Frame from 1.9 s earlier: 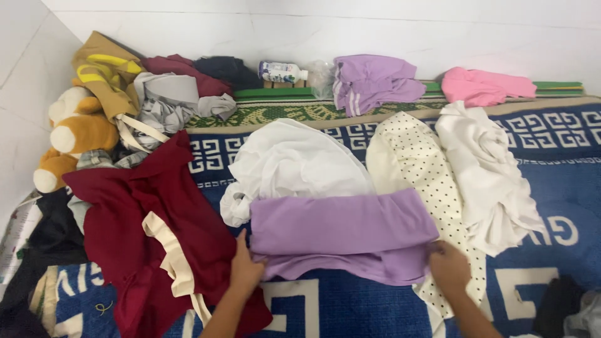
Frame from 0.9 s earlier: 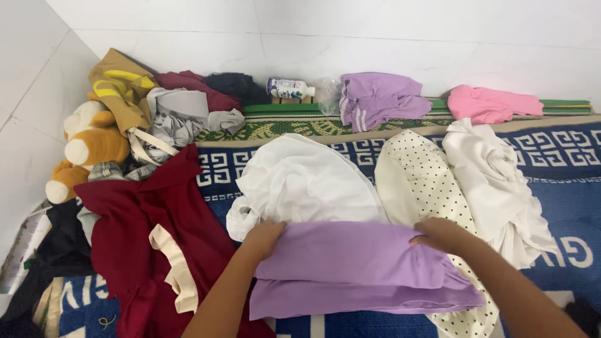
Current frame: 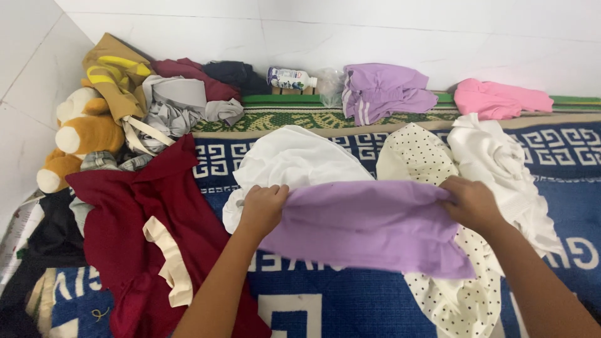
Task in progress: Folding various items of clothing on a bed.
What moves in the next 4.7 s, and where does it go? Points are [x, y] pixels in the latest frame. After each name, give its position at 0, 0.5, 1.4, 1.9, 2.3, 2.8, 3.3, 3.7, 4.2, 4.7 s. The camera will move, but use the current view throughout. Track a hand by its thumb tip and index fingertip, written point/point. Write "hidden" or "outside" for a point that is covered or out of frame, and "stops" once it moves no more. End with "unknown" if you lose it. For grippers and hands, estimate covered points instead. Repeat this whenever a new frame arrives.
plain lilac garment: [364, 225] [360, 261] [354, 264] [337, 270] [379, 260] [369, 256] [383, 257] [388, 254] outside outside
left hand: [277, 203]/[284, 198] [293, 282]/[279, 248] [349, 270]/[351, 230] [314, 253]/[336, 246] [322, 160]/[312, 138] [353, 258]/[336, 244] [363, 240]/[353, 217] [350, 241]/[327, 241] [486, 328]/[448, 287] outside
right hand: [441, 206]/[442, 195] [412, 307]/[418, 279] [350, 246]/[354, 226] [343, 235]/[347, 233] [386, 173]/[387, 163] [389, 261]/[385, 267] [390, 246]/[394, 237] [382, 250]/[396, 239] outside/[538, 325] outside

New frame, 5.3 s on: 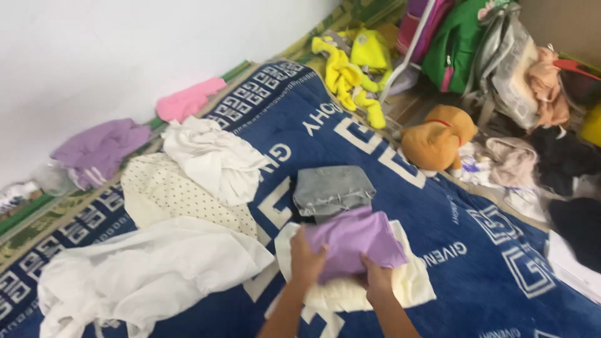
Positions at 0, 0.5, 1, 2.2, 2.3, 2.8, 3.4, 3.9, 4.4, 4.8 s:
plain lilac garment: [353, 243] [352, 242] [359, 245] [312, 264] [312, 264] [312, 264] [312, 264] [312, 264] hidden hidden
white puff-sleeve dress: [146, 274] [146, 274] [146, 274] [118, 314] [113, 319] outside outside outside [141, 336] outside
left hand: [325, 248]/[305, 227] [332, 269]/[336, 240] [261, 262]/[260, 234] [124, 313]/[122, 297] [114, 331]/[94, 312] outside outside outside outside outside
right hand: [362, 253]/[374, 250] [349, 250]/[355, 225] [324, 243]/[337, 218] [114, 316]/[111, 304] [114, 313]/[97, 310] [151, 240]/[122, 237] [138, 242]/[122, 232] [113, 227]/[112, 208] [158, 241]/[167, 214] [122, 242]/[127, 231]

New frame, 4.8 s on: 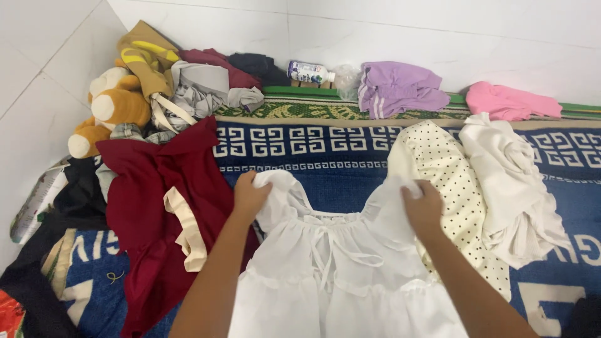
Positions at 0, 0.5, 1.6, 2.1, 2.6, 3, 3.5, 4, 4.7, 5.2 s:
white puff-sleeve dress: [338, 277] [321, 280] [327, 285] [331, 270] [344, 277] [342, 275] [341, 272] [338, 274] [340, 241] [338, 257]
left hand: [277, 189]/[269, 184] [252, 192]/[244, 192] [301, 245]/[297, 240] [315, 223]/[309, 207] [303, 236]/[306, 223] [296, 212]/[306, 202] [301, 316]/[305, 288] [300, 266]/[296, 239] [291, 241]/[299, 229] [302, 289]/[295, 264]
right hand: [403, 189]/[413, 183] [355, 249]/[362, 222] [381, 257]/[375, 251] [360, 216]/[365, 202] [360, 230]/[362, 212] [373, 218]/[365, 202] [377, 317]/[362, 287] [358, 274]/[358, 245] [384, 232]/[377, 217] [382, 282]/[374, 262]

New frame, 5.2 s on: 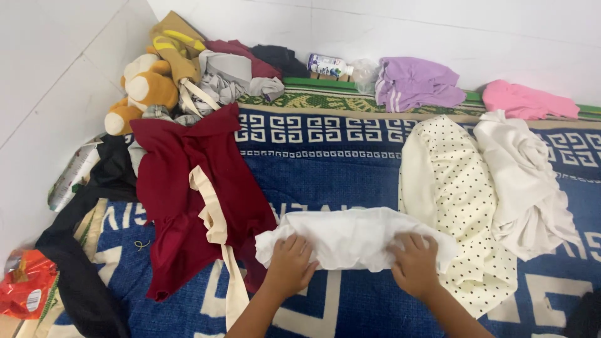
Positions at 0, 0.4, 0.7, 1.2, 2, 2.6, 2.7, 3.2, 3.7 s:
white puff-sleeve dress: [353, 239] [344, 243] [350, 241] [356, 247] [386, 251] outside outside outside outside
left hand: [318, 268]/[311, 244] [320, 247]/[305, 217] [294, 234]/[285, 213] [344, 261]/[352, 270] [409, 244]/[404, 224] [470, 283]/[457, 262] [529, 318]/[511, 294] outside outside
right hand: [394, 265]/[387, 246] [353, 247]/[359, 218] [393, 238]/[404, 215] [354, 259]/[347, 227] [398, 267]/[399, 198] outside/[570, 326] outside outside outside

